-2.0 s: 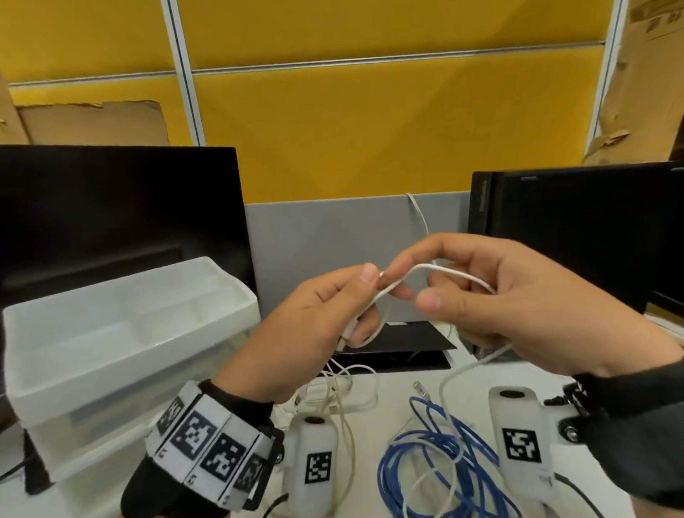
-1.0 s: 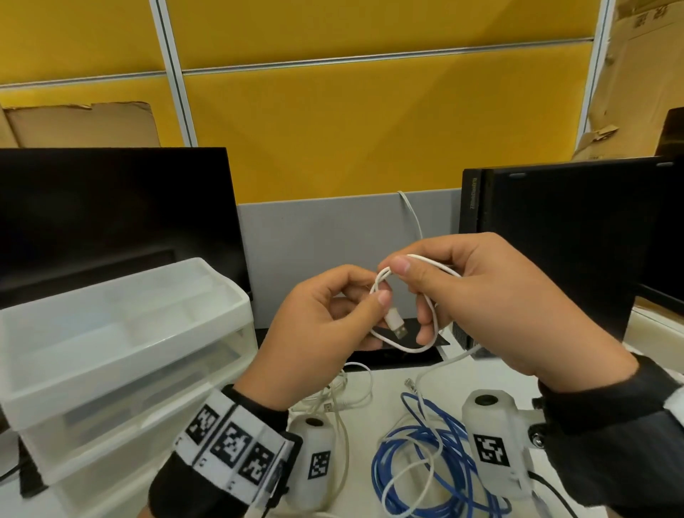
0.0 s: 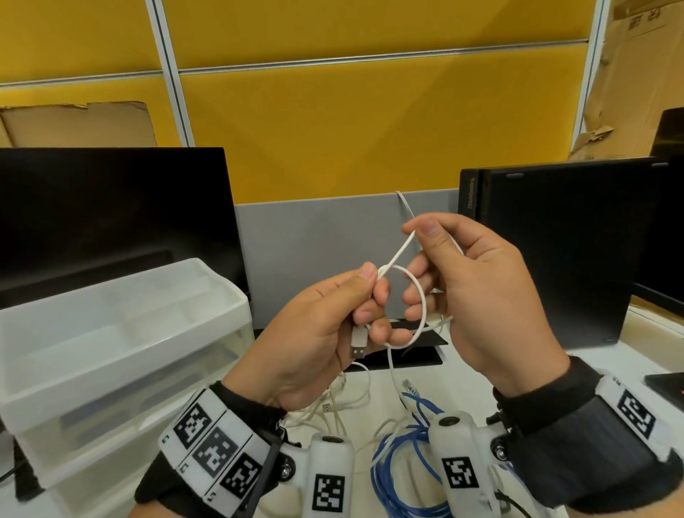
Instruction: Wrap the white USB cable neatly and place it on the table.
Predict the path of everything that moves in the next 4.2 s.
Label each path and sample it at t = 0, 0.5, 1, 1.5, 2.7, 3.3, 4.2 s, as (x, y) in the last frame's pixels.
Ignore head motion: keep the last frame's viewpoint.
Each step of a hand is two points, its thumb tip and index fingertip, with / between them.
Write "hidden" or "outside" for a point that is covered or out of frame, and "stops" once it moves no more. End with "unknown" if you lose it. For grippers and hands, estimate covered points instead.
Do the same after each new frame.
white USB cable: (398, 299) (318, 263) (372, 292) (328, 267) (338, 281) (285, 263) (356, 294)
left hand: (372, 265)/(386, 299) (284, 226)/(302, 244) (352, 265)/(374, 305) (296, 230)/(312, 247) (298, 230)/(305, 267) (253, 233)/(262, 250) (338, 260)/(344, 297)
right hand: (426, 228)/(403, 229) (391, 274)/(373, 294) (379, 290)/(378, 311) (370, 293)/(350, 305) (382, 312)/(367, 322) (447, 217)/(423, 250) (388, 270)/(384, 295)

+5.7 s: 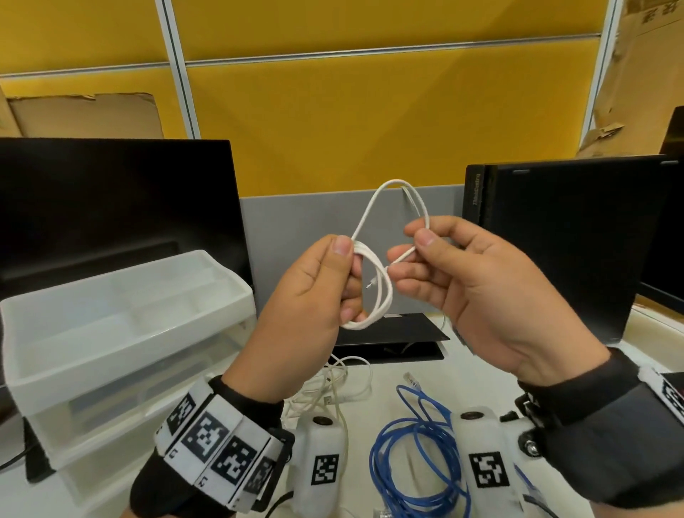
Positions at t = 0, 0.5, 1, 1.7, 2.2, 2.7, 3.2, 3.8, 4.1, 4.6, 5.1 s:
white USB cable: (372, 278) (366, 278) (307, 257) (346, 261) (342, 261) (365, 324) (371, 329) (365, 287) (369, 287) (386, 286) (376, 284)
left hand: (344, 243)/(362, 281) (344, 244)/(360, 280) (278, 220)/(298, 252) (317, 229)/(343, 248) (307, 228)/(339, 248) (351, 251)/(368, 297) (358, 249)/(376, 301) (343, 240)/(355, 267) (354, 253)/(363, 275) (362, 264)/(375, 282) (360, 250)/(375, 282)
right hand: (424, 238)/(407, 235) (356, 310)/(351, 287) (388, 313)/(379, 319) (385, 260)/(396, 250) (348, 302)/(349, 300) (354, 296)/(356, 287) (387, 258)/(382, 255) (369, 286)/(368, 241) (380, 278)/(363, 234) (388, 283)/(380, 282) (385, 272)/(387, 262)

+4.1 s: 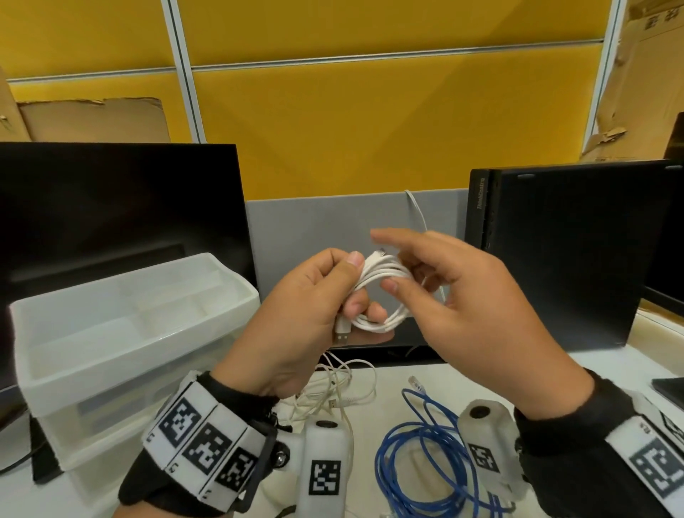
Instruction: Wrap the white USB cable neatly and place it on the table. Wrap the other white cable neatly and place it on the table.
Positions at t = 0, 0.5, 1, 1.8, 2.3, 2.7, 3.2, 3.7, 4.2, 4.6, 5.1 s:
white USB cable: (379, 290) (396, 290) (386, 288) (380, 285) (389, 292) (383, 310) (393, 315) (562, 351) (652, 465) outside outside
off-white USB cable: (329, 390) (329, 390) (329, 390) (329, 390) (329, 390) (329, 390) (329, 390) (329, 390) (329, 390) (329, 390) (304, 490)
left hand: (362, 256)/(371, 278) (370, 268)/(382, 285) (368, 254)/(382, 285) (365, 259)/(381, 279) (369, 261)/(388, 276) (365, 271)/(383, 277) (375, 273)/(387, 274) (527, 324)/(524, 332) (517, 451)/(503, 450) (445, 375)/(446, 380) outside/(300, 509)
right hand: (388, 282)/(371, 238) (397, 287)/(388, 286) (393, 275)/(395, 266) (393, 277)/(396, 277) (405, 262)/(400, 250) (380, 292)/(375, 276) (391, 290)/(388, 281) (553, 326)/(547, 326) (674, 461)/(667, 444) (539, 414)/(566, 418) (350, 462)/(362, 469)

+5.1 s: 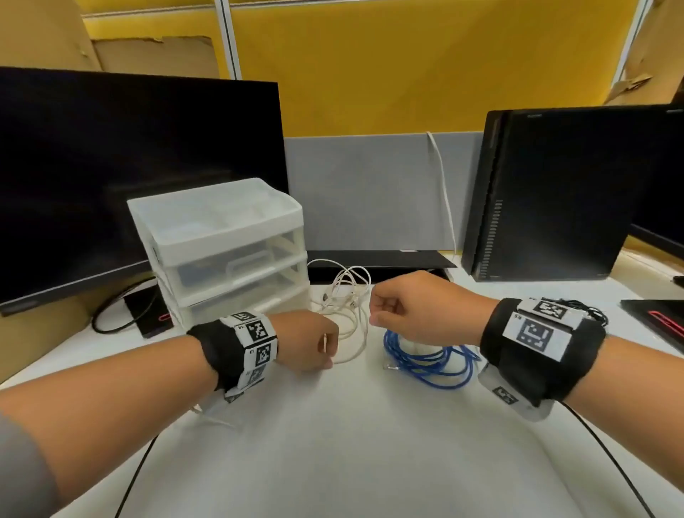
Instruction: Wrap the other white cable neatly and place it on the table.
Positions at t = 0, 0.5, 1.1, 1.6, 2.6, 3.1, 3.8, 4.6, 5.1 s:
off-white USB cable: (344, 308) (364, 215) (409, 187) (483, 233) (477, 248) (479, 163) (406, 185) (425, 161) (431, 177)
left hand: (330, 362)/(331, 358) (337, 239)/(335, 267) (337, 266)/(362, 271) (413, 222)/(420, 230) (415, 199)/(409, 227) (336, 220)/(343, 249) (372, 198)/(377, 212) (398, 170)/(410, 200) (405, 181)/(441, 179)
right hand: (370, 316)/(378, 322) (397, 216)/(391, 234) (472, 197)/(459, 215) (429, 191)/(407, 189) (424, 217)/(426, 225) (532, 175)/(523, 178) (429, 189)/(424, 215) (416, 174)/(421, 167) (441, 162)/(437, 169)

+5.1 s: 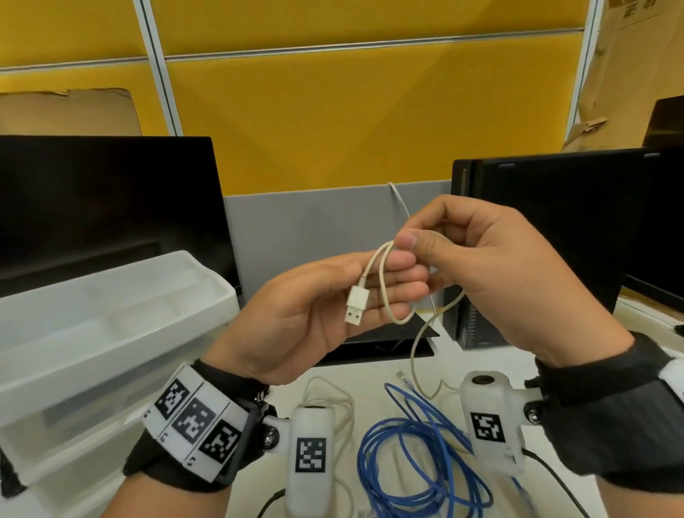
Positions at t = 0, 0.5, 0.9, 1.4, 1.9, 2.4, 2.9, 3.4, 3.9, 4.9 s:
off-white USB cable: (393, 283) (394, 290) (398, 286) (387, 288) (380, 285) (377, 284) (368, 271) (317, 271) (359, 283) (365, 272)
left hand: (361, 269)/(411, 262) (362, 269)/(391, 274) (363, 263)/(388, 267) (378, 257)/(375, 277) (372, 253)/(365, 258) (364, 267)/(372, 256) (344, 231)/(360, 252) (290, 217)/(306, 245) (354, 258)/(386, 304) (349, 265)/(377, 302)
right hand: (408, 240)/(403, 249) (389, 242)/(386, 249) (382, 238)/(385, 245) (380, 245)/(385, 255) (381, 246)/(383, 248) (391, 245)/(387, 250) (387, 241)/(371, 239) (349, 306)/(349, 330) (368, 270)/(390, 282) (381, 260)/(374, 270)

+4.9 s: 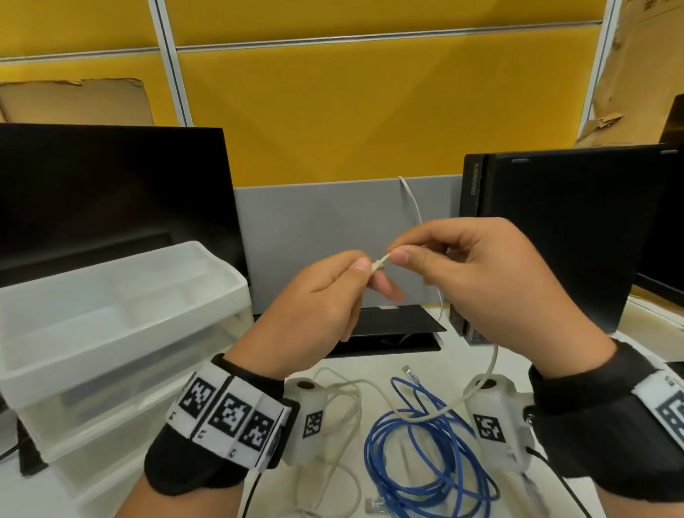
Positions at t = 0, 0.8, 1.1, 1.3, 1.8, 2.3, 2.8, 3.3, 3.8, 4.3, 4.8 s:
off-white USB cable: (378, 264) (336, 257) (380, 266) (368, 268) (353, 261) (371, 271) (346, 258) (376, 262) (387, 265) (318, 234) (360, 241)
left hand: (363, 256)/(389, 293) (322, 226)/(335, 255) (378, 261)/(381, 300) (353, 252)/(347, 287) (326, 224)/(319, 250) (351, 236)/(367, 268) (319, 226)/(332, 251) (348, 227)/(362, 255) (357, 230)/(377, 263) (286, 203)/(307, 228) (330, 214)/(352, 226)
right hand: (395, 252)/(388, 262) (363, 302)/(366, 327) (393, 256)/(391, 276) (382, 272)/(380, 278) (406, 234)/(373, 253) (387, 255)/(372, 286) (424, 229)/(409, 276) (419, 235)/(405, 241) (400, 235)/(365, 267) (398, 275)/(396, 278) (411, 233)/(411, 229)

